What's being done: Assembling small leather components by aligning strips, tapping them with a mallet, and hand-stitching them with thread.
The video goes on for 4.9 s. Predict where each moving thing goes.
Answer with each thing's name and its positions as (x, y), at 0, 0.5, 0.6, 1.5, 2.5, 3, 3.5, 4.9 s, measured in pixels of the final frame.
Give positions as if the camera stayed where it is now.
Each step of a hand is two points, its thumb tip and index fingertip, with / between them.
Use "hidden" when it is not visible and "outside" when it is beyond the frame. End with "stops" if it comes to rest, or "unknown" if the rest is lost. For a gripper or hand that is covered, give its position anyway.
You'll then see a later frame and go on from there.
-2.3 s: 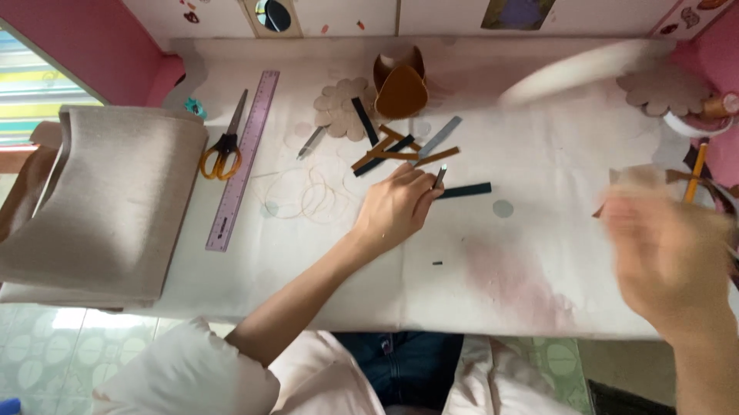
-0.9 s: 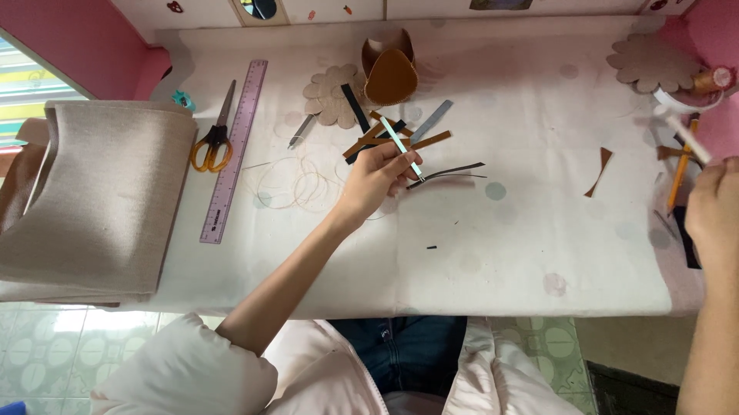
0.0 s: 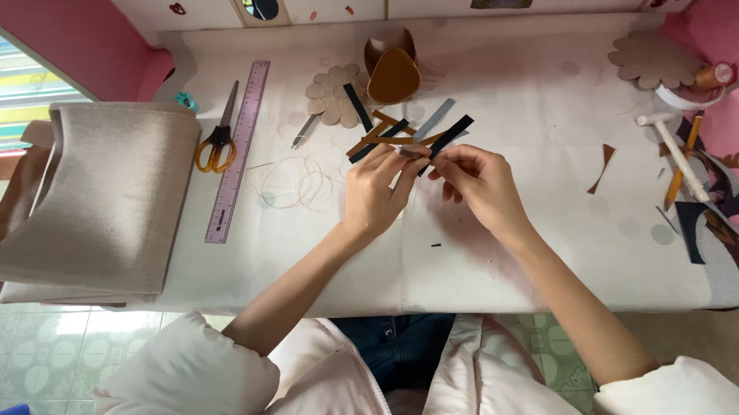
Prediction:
layered black leather strips: (445, 139) (434, 147) (438, 148) (438, 142) (484, 138) (547, 113) (494, 134) (481, 140)
slim metal punch tool: (410, 153) (404, 168) (388, 142) (363, 134) (371, 131) stops
needle with beige thread: (300, 182) (300, 182) (300, 182) (300, 182) (291, 186) hidden hidden (324, 172)
left hand: (425, 157)/(425, 159) (423, 167)/(420, 165) (406, 157)/(406, 158) (416, 161)/(420, 156) (252, 168)/(253, 168) outside (417, 124)/(438, 88) (444, 115)/(459, 107)
right hand: (437, 163)/(430, 167) (430, 174)/(425, 178) (438, 168)/(433, 173) (454, 147)/(472, 142) (483, 145)/(478, 149) (531, 93)/(526, 102) (485, 101)/(482, 110) (471, 106)/(467, 121)

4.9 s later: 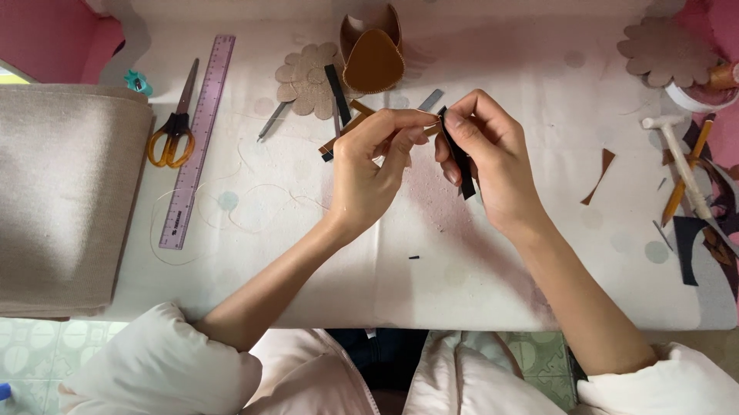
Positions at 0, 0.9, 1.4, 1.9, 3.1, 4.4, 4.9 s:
layered black leather strips: (460, 154) (447, 159) (447, 157) hidden outside (589, 49) (639, 37)
needle with beige thread: (260, 198) (256, 194) (254, 197) (251, 199) (378, 108) (396, 81) (381, 60)
left hand: (417, 123)/(434, 114) (414, 130)/(409, 111) (402, 133)/(392, 100) (424, 140)/(433, 144) (218, 74)/(227, 68) (352, 92)/(358, 96) (269, 77)/(270, 84)
right hand: (448, 113)/(444, 129) (437, 122)/(432, 133) (435, 121)/(432, 132) (420, 146)/(430, 152) outside (601, 45)/(594, 61) (650, 39)/(643, 53)

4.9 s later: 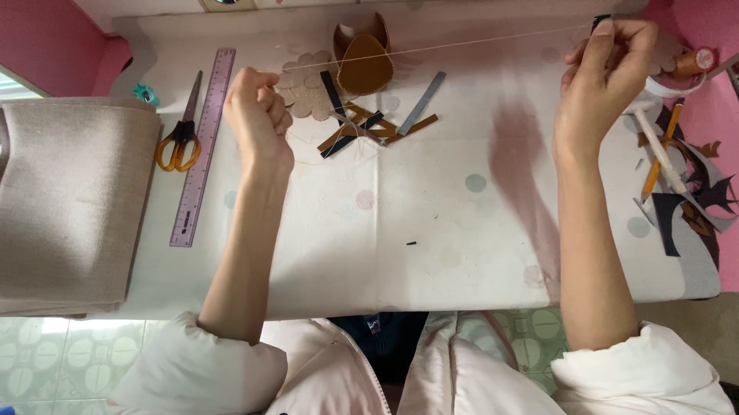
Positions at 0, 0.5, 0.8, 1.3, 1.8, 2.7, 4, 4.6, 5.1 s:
layered black leather strips: (598, 28) (547, 42) (456, 89) (430, 106) (473, 72) (457, 129) (441, 103) (438, 138) (439, 142)
needle with beige thread: (369, 58) (488, 59) (451, 98) (398, 154) (388, 157) (377, 126) (361, 154) (396, 168) (399, 169)
left hand: (269, 79)/(270, 85) (260, 66)/(255, 64) (392, 113)/(398, 110) (411, 126)/(409, 138) (387, 121)/(388, 126) (373, 120)/(373, 102) (326, 98)/(349, 59) (404, 129)/(407, 134) (402, 125)/(410, 126)
right hand: (608, 28)/(603, 41) (549, 42)/(545, 51) (460, 82)/(458, 92) (432, 98)/(439, 112) (480, 66)/(483, 81) (451, 94)/(444, 95) (444, 101)/(442, 100) (429, 107)/(428, 111) (428, 109)/(427, 118)

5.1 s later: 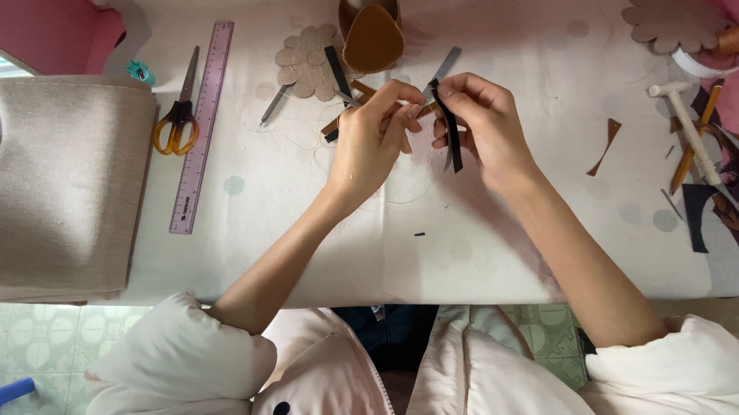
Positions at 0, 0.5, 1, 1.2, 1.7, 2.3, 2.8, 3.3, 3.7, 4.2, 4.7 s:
needle with beige thread: (406, 156) (406, 157) (409, 159) (408, 160) (413, 159) (413, 159) (412, 152) (410, 135) (406, 114) (392, 104) (378, 94)
left hand: (411, 106)/(420, 108) (412, 108)/(420, 109) (407, 106)/(421, 107) (409, 106)/(420, 108) (416, 107)/(424, 110) (416, 105)/(422, 110) (411, 104)/(415, 111) (401, 109)/(406, 119) (394, 107)/(397, 77) (415, 111)/(425, 114) (362, 74)/(371, 84)
right hand: (440, 89)/(438, 98) (440, 90)/(438, 97) (440, 92)/(438, 103) (439, 91)/(438, 101) (441, 90)/(431, 94) (439, 90)/(433, 100) (433, 91)/(435, 106) (439, 85)/(439, 96) (430, 92)/(432, 102) (418, 114)/(414, 116) (439, 93)/(439, 96)

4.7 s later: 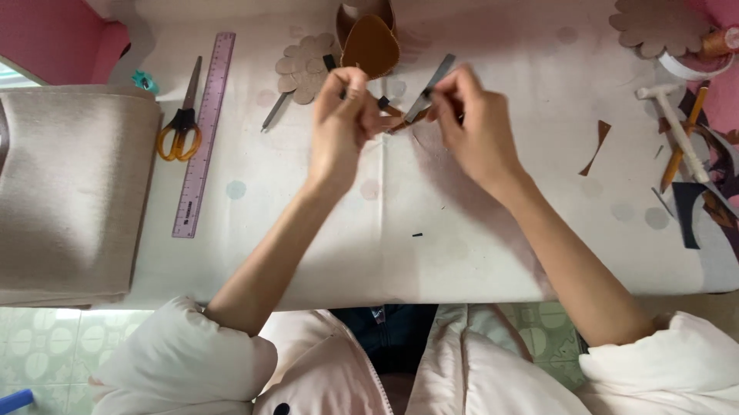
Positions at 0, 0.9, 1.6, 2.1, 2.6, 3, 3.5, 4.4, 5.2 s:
layered black leather strips: hidden (491, 98) (443, 126) (446, 126) (455, 125) (454, 118) (473, 110) (459, 118) (451, 129)
needle with beige thread: (375, 98) (385, 114) (419, 140) (419, 137) (408, 134) (400, 126) (382, 113) (421, 126) (406, 131)
left hand: (360, 80)/(369, 89) (348, 61)/(351, 66) (408, 104)/(410, 114) (414, 108)/(417, 113) (389, 104)/(397, 110) (383, 87)/(391, 102) (324, 72)/(312, 45) (392, 87)/(404, 81) (392, 104)/(398, 106)
right hand: (435, 97)/(435, 100) (479, 64)/(478, 64) (426, 101)/(427, 105) (430, 97)/(425, 98) (433, 90)/(428, 110) (442, 84)/(434, 95) (456, 78)/(457, 89) (449, 92)/(449, 91) (434, 113)/(430, 111)

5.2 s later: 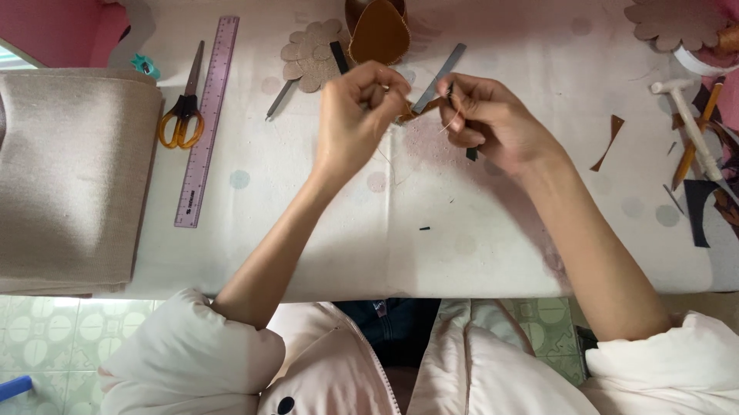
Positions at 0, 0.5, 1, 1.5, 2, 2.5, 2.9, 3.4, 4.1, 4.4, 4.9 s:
layered black leather strips: (462, 120) (479, 111) (472, 112) (472, 114) (481, 98) (501, 83) (502, 76) (464, 122) (501, 76) (510, 48) (489, 68)
needle with beige thread: (416, 121) (403, 104) (426, 117) (410, 104) (393, 93) (419, 95) (412, 84) (434, 126) (395, 43) (395, 46) (380, 105)
left hand: (402, 93)/(409, 96) (351, 57)/(362, 56) (409, 94)/(420, 92) (359, 80)/(358, 84) (290, 36)/outside (361, 104)/(373, 77) (353, 67)/(377, 51) (424, 99)/(434, 75) (313, 44)/(328, 48) (309, 36)/outside (345, 74)/(366, 59)
right hand: (445, 103)/(441, 101) (471, 78)/(467, 78) (462, 81)/(458, 85) (457, 87)/(456, 85) (483, 60)/(480, 63) (509, 43)/(510, 50) (509, 44)/(508, 44) (458, 93)/(456, 97) (517, 37)/(512, 38) (521, 39)/(522, 43) (504, 68)/(504, 67)

